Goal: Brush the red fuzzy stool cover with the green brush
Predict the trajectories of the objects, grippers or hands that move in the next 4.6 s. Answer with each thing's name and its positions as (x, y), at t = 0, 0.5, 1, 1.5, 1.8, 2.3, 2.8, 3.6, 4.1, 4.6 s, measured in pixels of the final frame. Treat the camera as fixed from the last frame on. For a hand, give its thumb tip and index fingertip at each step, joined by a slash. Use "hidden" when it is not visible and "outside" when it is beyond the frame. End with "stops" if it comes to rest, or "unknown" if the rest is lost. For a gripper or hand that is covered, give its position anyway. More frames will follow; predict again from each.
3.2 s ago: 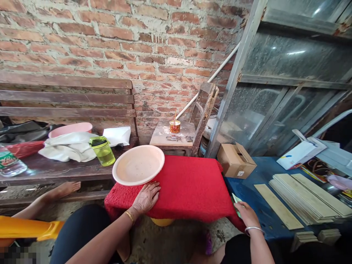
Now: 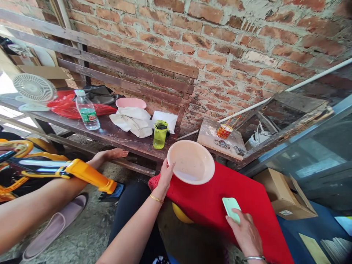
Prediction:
light green scrub brush: (232, 210) (217, 195) (224, 196) (240, 200) (212, 185) (216, 180) (280, 209) (273, 193) (214, 177) hidden
right hand: (226, 213)/(227, 208) (213, 202)/(214, 197) (219, 200)/(220, 196) (234, 201)/(237, 200) (215, 191)/(214, 187) (217, 187)/(217, 183) (273, 206)/(277, 209) (269, 191)/(272, 194) (215, 184)/(216, 179) unknown

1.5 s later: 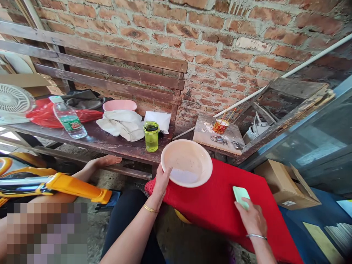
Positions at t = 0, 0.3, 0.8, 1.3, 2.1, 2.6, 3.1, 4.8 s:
light green scrub brush: (241, 197) (211, 185) (215, 179) (283, 203) (275, 187) (213, 175) hidden (202, 228)
right hand: (235, 200)/(238, 198) (214, 191)/(214, 186) (216, 186)/(217, 181) (275, 200)/(279, 203) (270, 185)/(274, 187) (214, 183)/(215, 177) unknown

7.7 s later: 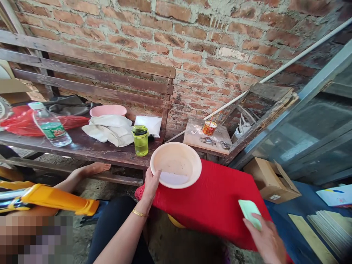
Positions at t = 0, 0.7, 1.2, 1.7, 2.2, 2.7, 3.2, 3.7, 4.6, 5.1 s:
light green scrub brush: (250, 213) (276, 221) (230, 199) (275, 218) (258, 212) (250, 202) (214, 184) (255, 202) (222, 179) (259, 190)
left hand: (159, 168)/(157, 165) (192, 210)/(198, 204) (186, 205)/(191, 195) (185, 205)/(190, 195) (186, 205)/(191, 195) (187, 206)/(191, 195) stops
right hand: (245, 220)/(246, 215) (273, 222)/(275, 221) (230, 210)/(228, 202) (275, 221)/(273, 219) (258, 217)/(256, 212) (248, 209)/(248, 204) (215, 193)/(214, 187) (254, 207)/(253, 204) (222, 185)/(221, 181) (256, 192)/(258, 193)

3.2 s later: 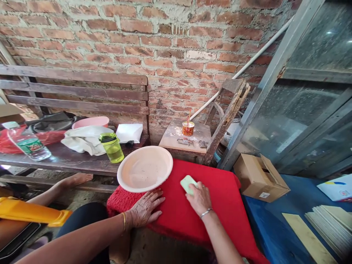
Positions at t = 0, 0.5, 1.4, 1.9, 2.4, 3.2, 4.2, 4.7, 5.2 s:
light green scrub brush: (189, 185) (233, 201) (198, 179) (241, 188) (180, 164) (255, 200) (257, 223) hidden hidden
right hand: (189, 194)/(189, 188) (230, 206)/(232, 203) (197, 186)/(198, 182) (237, 190)/(241, 191) (177, 171)/(179, 168) (254, 197)/(254, 200) (257, 216)/(254, 218) unknown

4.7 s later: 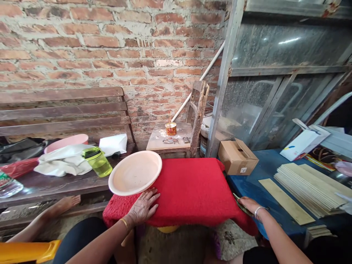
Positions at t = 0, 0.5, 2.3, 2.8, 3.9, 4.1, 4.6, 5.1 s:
light green scrub brush: hidden hidden (237, 174) (224, 202) (232, 204) (243, 205) (230, 193) (242, 196)

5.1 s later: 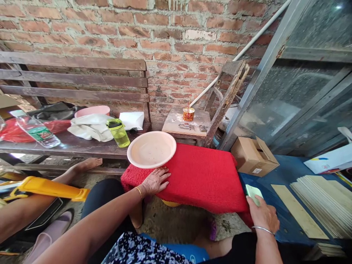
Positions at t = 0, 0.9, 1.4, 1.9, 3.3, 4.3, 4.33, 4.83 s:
light green scrub brush: (254, 195) (204, 177) (242, 180) (223, 180) (225, 178) (217, 171) (210, 170) (194, 157)
right hand: (248, 193)/(253, 194) (203, 184)/(204, 178) (237, 181)/(243, 180) (220, 185)/(223, 181) (221, 183)/(225, 180) (214, 175)/(218, 172) (208, 174)/(212, 171) (192, 163)/(195, 159)

